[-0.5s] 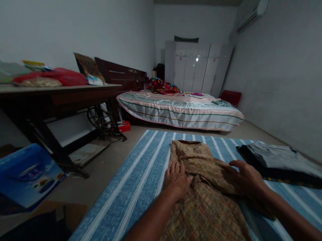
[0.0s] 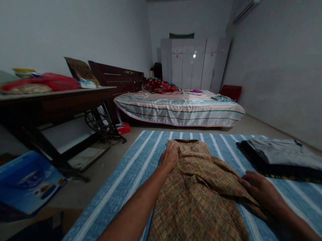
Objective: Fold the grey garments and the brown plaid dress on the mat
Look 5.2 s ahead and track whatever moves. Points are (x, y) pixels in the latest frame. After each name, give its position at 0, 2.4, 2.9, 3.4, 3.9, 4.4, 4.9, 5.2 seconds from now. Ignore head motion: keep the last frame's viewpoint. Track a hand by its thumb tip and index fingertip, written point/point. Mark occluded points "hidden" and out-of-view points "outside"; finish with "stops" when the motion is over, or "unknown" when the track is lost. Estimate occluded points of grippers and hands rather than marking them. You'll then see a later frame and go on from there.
brown plaid dress: (195, 191) (196, 196) (197, 196) (196, 197) (196, 197) (199, 200) stops
left hand: (176, 150)/(179, 148) (181, 151)/(180, 147) (181, 150)/(179, 145) (186, 151)/(185, 145) (190, 154)/(188, 152) (193, 182)/(194, 183) (186, 180)/(191, 181) (184, 181)/(189, 181)
right hand: (239, 178)/(240, 181) (272, 176)/(277, 181) (270, 191)/(276, 195) unknown

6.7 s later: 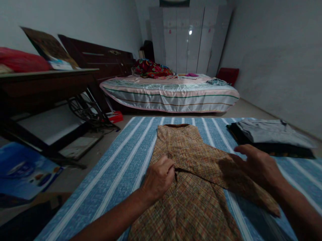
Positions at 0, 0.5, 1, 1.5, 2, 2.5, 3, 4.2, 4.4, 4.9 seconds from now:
brown plaid dress: (185, 181) (179, 184) (178, 187) (178, 188) (178, 189) (178, 189) (176, 188) (177, 181) (176, 180) (179, 179)
left hand: (171, 167)/(175, 171) (171, 168)/(171, 168) (172, 170)/(170, 165) (172, 168)/(174, 165) (174, 164)/(174, 168) (175, 168)/(172, 171) (167, 170)/(168, 169) (181, 152)/(177, 144) (180, 143)/(174, 137) (183, 139)/(177, 134)
right hand: (233, 156)/(234, 154) (184, 168)/(184, 170) (182, 160)/(181, 164) (180, 161)/(181, 165) (175, 169)/(178, 171) (176, 172)/(178, 175) (177, 175)/(178, 180) (178, 175)/(176, 179) (177, 180)/(176, 184) (172, 188)/(171, 188)

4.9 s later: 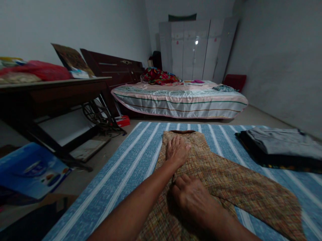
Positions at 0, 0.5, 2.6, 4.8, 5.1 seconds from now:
brown plaid dress: (185, 189) (186, 189) (187, 183) (189, 209) (190, 219)
left hand: (189, 145)/(183, 139) (194, 150)/(187, 142) (187, 143)/(185, 140) unknown
right hand: (178, 198)/(177, 199) (177, 201)/(172, 194) (160, 217)/(174, 223) (207, 177)/(209, 175) (198, 178)/(194, 177)

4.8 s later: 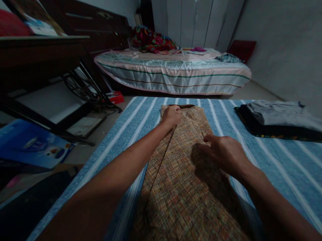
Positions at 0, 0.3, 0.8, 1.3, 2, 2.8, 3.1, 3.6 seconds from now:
brown plaid dress: (185, 171) (187, 177) (189, 185) (190, 183) (190, 183) (190, 183) (189, 181) (188, 178)
right hand: (202, 146)/(205, 144) (195, 147)/(191, 146) (193, 148)/(190, 148) (200, 139)/(193, 138) (199, 138)/(193, 140) (198, 139)/(193, 140) (198, 139)/(193, 141) (201, 135)/(194, 138)

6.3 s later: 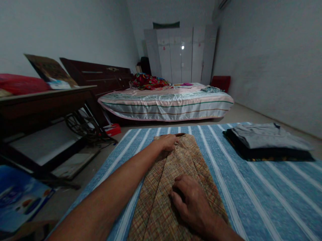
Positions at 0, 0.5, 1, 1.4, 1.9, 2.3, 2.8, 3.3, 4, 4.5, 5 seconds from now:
left hand: (172, 148)/(179, 147) (170, 143)/(172, 143) (174, 140)/(174, 138) (175, 143)/(175, 141) (177, 144)/(176, 142) (173, 144)/(173, 140) (169, 143)/(173, 141) (176, 158)/(178, 154) (179, 160)/(176, 148) (163, 145)/(164, 141) (161, 138)/(159, 139)

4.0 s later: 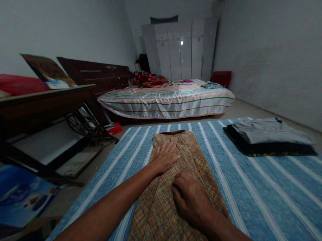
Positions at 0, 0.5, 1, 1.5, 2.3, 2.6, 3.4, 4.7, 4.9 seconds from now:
brown plaid dress: (178, 189) (178, 189) (179, 189) (179, 189) (179, 190) (179, 190) (179, 193) outside outside
left hand: (179, 156)/(176, 145) (163, 143)/(163, 138) (160, 135)/(159, 136) (154, 138)/(154, 136) (167, 145)/(165, 141) (169, 147)/(164, 140) (183, 157)/(180, 146) outside outside
right hand: (177, 189)/(176, 194) (177, 189)/(174, 194) (177, 189)/(173, 193) (177, 189)/(174, 194) (177, 189)/(175, 195) (176, 189)/(175, 194) (176, 189)/(174, 192) outside outside

